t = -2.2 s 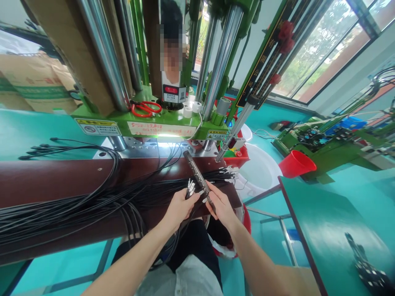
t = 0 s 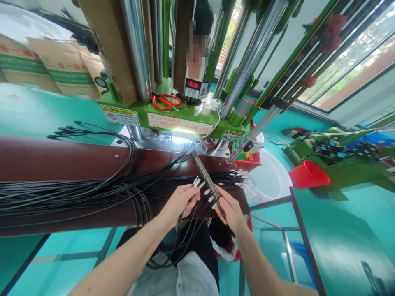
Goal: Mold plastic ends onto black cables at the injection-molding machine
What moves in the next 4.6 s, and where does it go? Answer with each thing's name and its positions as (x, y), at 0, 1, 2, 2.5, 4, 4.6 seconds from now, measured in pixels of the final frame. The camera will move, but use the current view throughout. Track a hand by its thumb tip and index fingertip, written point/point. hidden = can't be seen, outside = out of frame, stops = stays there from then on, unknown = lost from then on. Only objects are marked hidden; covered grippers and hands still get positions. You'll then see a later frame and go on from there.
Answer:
slotted metal fixture bar: (207, 180) (204, 179) (196, 179) (193, 181) (204, 170) (196, 162)
bunch of black cables: (193, 212) (191, 211) (188, 211) (187, 212) (198, 197) (198, 188)
left hand: (200, 188)/(197, 197) (194, 180)/(194, 187) (193, 182)/(189, 190) (186, 177)/(185, 190) (174, 186)/(170, 192) (169, 156)/(164, 161)
right hand: (219, 196)/(214, 186) (217, 197)/(212, 185) (217, 196)/(211, 187) (217, 197)/(210, 188) (215, 174)/(209, 171) (213, 159)/(209, 159)

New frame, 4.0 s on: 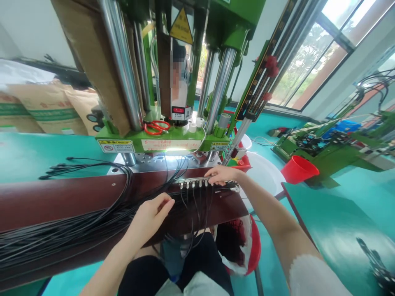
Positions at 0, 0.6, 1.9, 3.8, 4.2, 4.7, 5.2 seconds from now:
slotted metal fixture bar: (196, 179) (190, 176) (186, 173) stops
slotted metal fixture bar: hidden hidden hidden hidden (170, 158) (190, 165) (188, 167)
bunch of black cables: (197, 206) (196, 200) (194, 194) stops
bunch of black cables: (177, 171) (177, 171) (177, 171) (188, 166) (182, 195) (3, 162) (54, 165)
left hand: (173, 200)/(170, 208) (164, 174)/(161, 180) (164, 172)/(162, 179) (187, 154)/(193, 157) (189, 185)/(190, 186) (7, 135)/outside (60, 154)/(57, 159)
right hand: (210, 183)/(204, 181) (206, 170)/(202, 170) (173, 141)/(174, 138) (195, 133)/(192, 136) (195, 147)/(194, 150) (210, 156)/(209, 160) (210, 170)/(206, 168)

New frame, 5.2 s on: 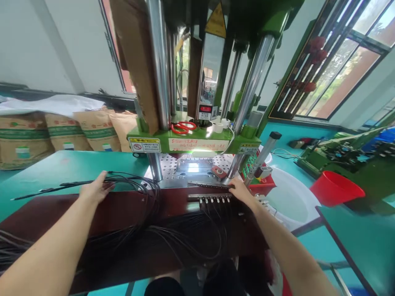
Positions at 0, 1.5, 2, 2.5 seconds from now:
bunch of black cables: (216, 219) (208, 183) (201, 181) (199, 179)
bunch of black cables: (102, 181) (120, 177) stops
left hand: (107, 172)/(105, 177) (213, 174)/(215, 180) (207, 167)/(207, 171) unknown

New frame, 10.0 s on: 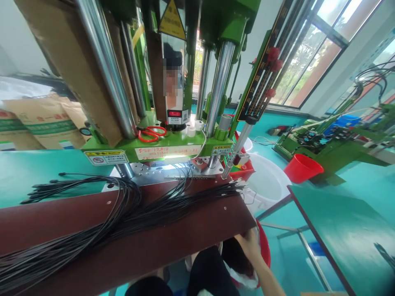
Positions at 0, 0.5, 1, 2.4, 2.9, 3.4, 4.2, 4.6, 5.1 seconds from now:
bunch of black cables: hidden hidden hidden (214, 209) (201, 257) (213, 262) (248, 229) (249, 230) (216, 233)
right hand: (235, 227)/(236, 219) (234, 228)/(236, 218) (237, 229)/(236, 220) (246, 223)/(230, 188) (192, 263)/(179, 261) (223, 208)/(211, 204) (278, 200)/(272, 194) (268, 201)/(258, 191) (220, 194)/(212, 190)

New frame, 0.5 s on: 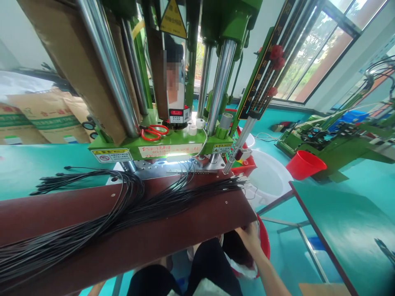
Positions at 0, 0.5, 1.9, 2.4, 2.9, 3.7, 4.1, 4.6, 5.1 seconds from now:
bunch of black cables: hidden hidden (216, 203) (203, 248) (214, 252) (250, 222) (250, 223) (218, 225) (191, 223)
right hand: (236, 221)/(237, 212) (238, 223)/(238, 214) (248, 216)/(232, 182) (195, 253)/(182, 251) (225, 201)/(213, 197) (281, 195)/(274, 189) (270, 195)/(260, 186) (222, 188)/(214, 184) (214, 184)/(213, 184)

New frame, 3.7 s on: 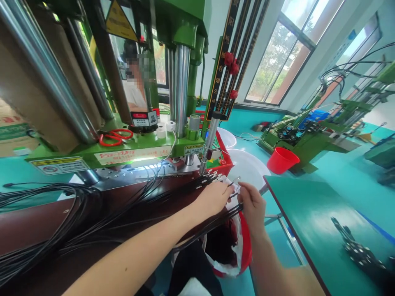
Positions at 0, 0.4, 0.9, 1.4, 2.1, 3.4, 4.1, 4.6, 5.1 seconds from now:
slotted metal fixture bar: (177, 174) (177, 174) (177, 174) (175, 179) (198, 185) (192, 189) (187, 188) (186, 193) (185, 193)
bunch of black cables: (213, 218) (214, 218) (184, 226) (157, 228) (183, 223) (178, 223) (169, 221) (172, 224) (164, 224)
left hand: (235, 185)/(233, 199) (236, 205)/(232, 214) (194, 207)/(194, 216) (166, 208)/(167, 214) (200, 209)/(194, 216) (194, 206)/(189, 213) (179, 200)/(179, 205) (186, 207)/(181, 213) (171, 198)/(171, 204)
right hand: (242, 188)/(238, 183) (233, 190)/(226, 182) (191, 188)/(185, 185) (186, 185)/(186, 185) (205, 200)/(198, 194) (201, 202)/(197, 193) (199, 203)/(195, 194) stops

